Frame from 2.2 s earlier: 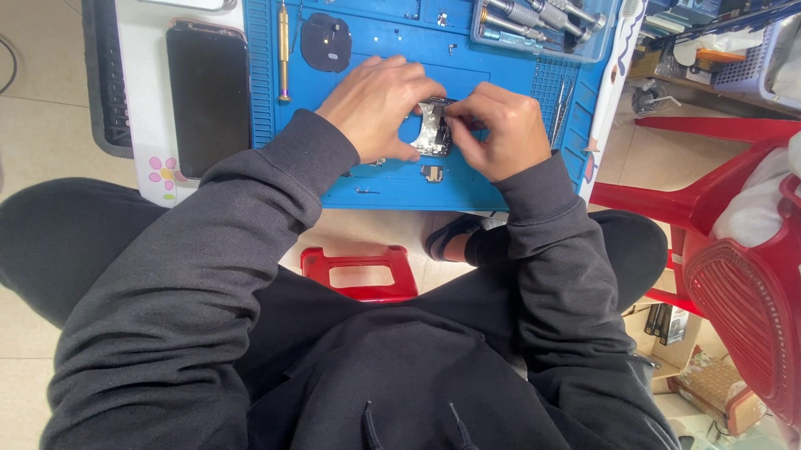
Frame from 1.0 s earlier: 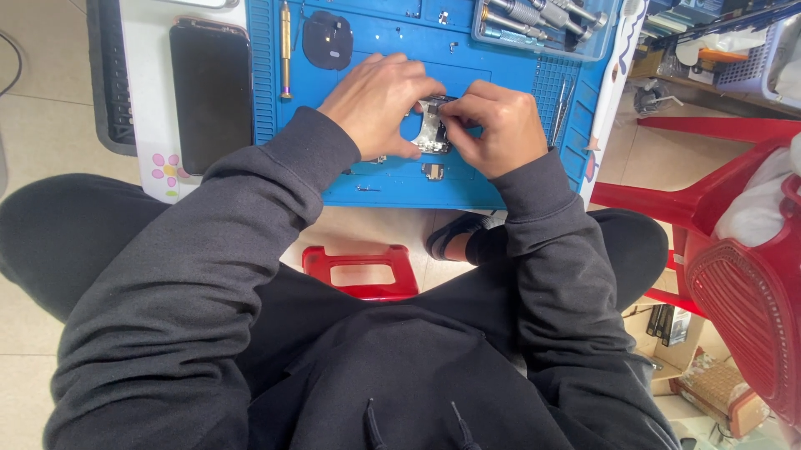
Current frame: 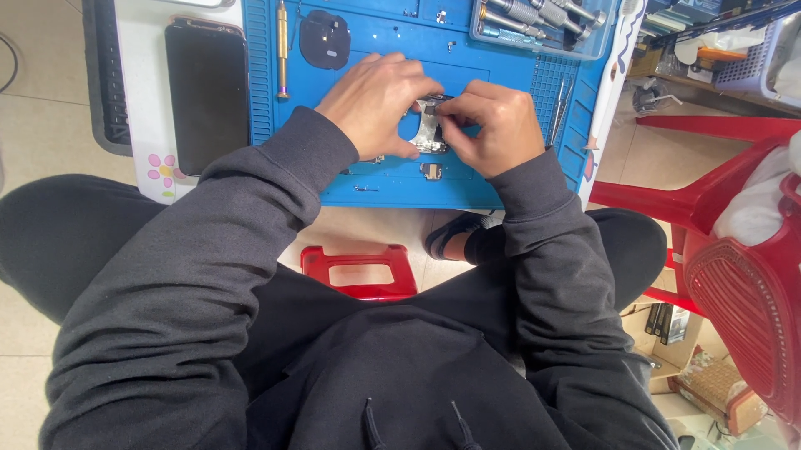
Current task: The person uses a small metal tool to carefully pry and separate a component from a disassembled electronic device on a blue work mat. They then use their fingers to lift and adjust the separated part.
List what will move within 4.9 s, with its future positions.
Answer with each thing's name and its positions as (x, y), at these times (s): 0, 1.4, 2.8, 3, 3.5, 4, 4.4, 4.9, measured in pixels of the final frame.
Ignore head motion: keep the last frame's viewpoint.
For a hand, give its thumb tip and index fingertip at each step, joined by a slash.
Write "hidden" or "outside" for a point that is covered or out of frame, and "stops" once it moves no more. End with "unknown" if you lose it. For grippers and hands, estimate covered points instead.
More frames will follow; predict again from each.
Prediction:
small thin dark metal pry tool: (436, 112) (433, 125) (430, 123) stops
right hand: (448, 113)/(438, 113) (437, 126)/(436, 124) (436, 128)/(435, 135) (437, 129)/(437, 136) (434, 122)/(436, 137) stops

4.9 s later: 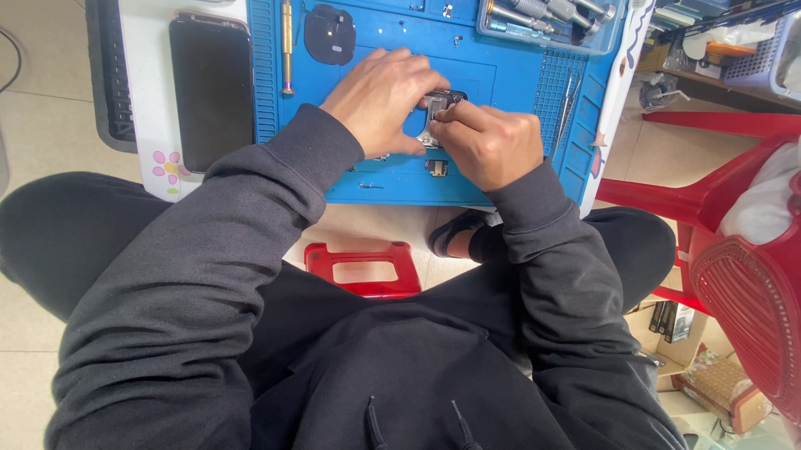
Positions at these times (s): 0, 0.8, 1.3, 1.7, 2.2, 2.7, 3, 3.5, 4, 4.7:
small thin dark metal pry tool: (432, 120) (431, 119) (430, 119) (433, 120) (432, 120) (503, 75) (507, 72) (507, 71) (525, 58) hidden
left hand: (420, 152)/(443, 89) (420, 151)/(443, 88) (421, 150)/(443, 87) (421, 151)/(442, 90) (421, 152)/(442, 88) (425, 144)/(449, 85) (446, 113)/(449, 82) (431, 88)/(450, 76) (435, 94)/(446, 73) (424, 96)/(447, 75)
right hand: (439, 116)/(440, 131) (438, 115)/(437, 130) (440, 114)/(434, 131) (436, 121)/(437, 132) (439, 120)/(437, 131) (518, 74)/(514, 79) (526, 69)/(521, 74) (526, 68)/(521, 72) (545, 52)/(541, 54) outside

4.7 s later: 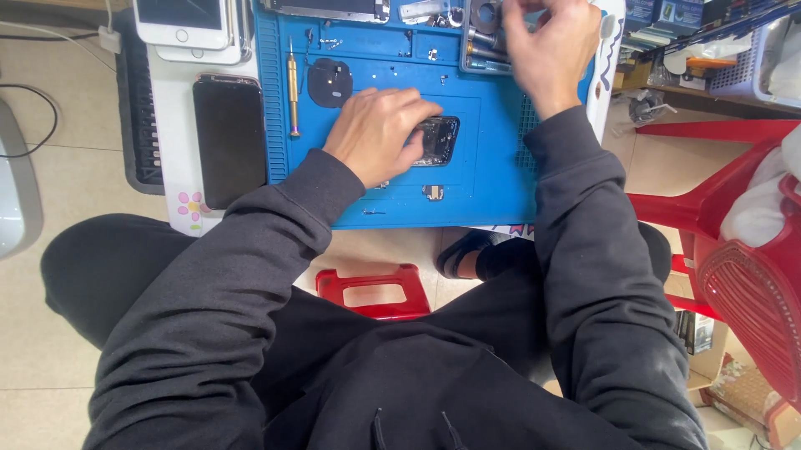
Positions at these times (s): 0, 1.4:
right hand: outside/(517, 11) (462, 117)/(457, 115)

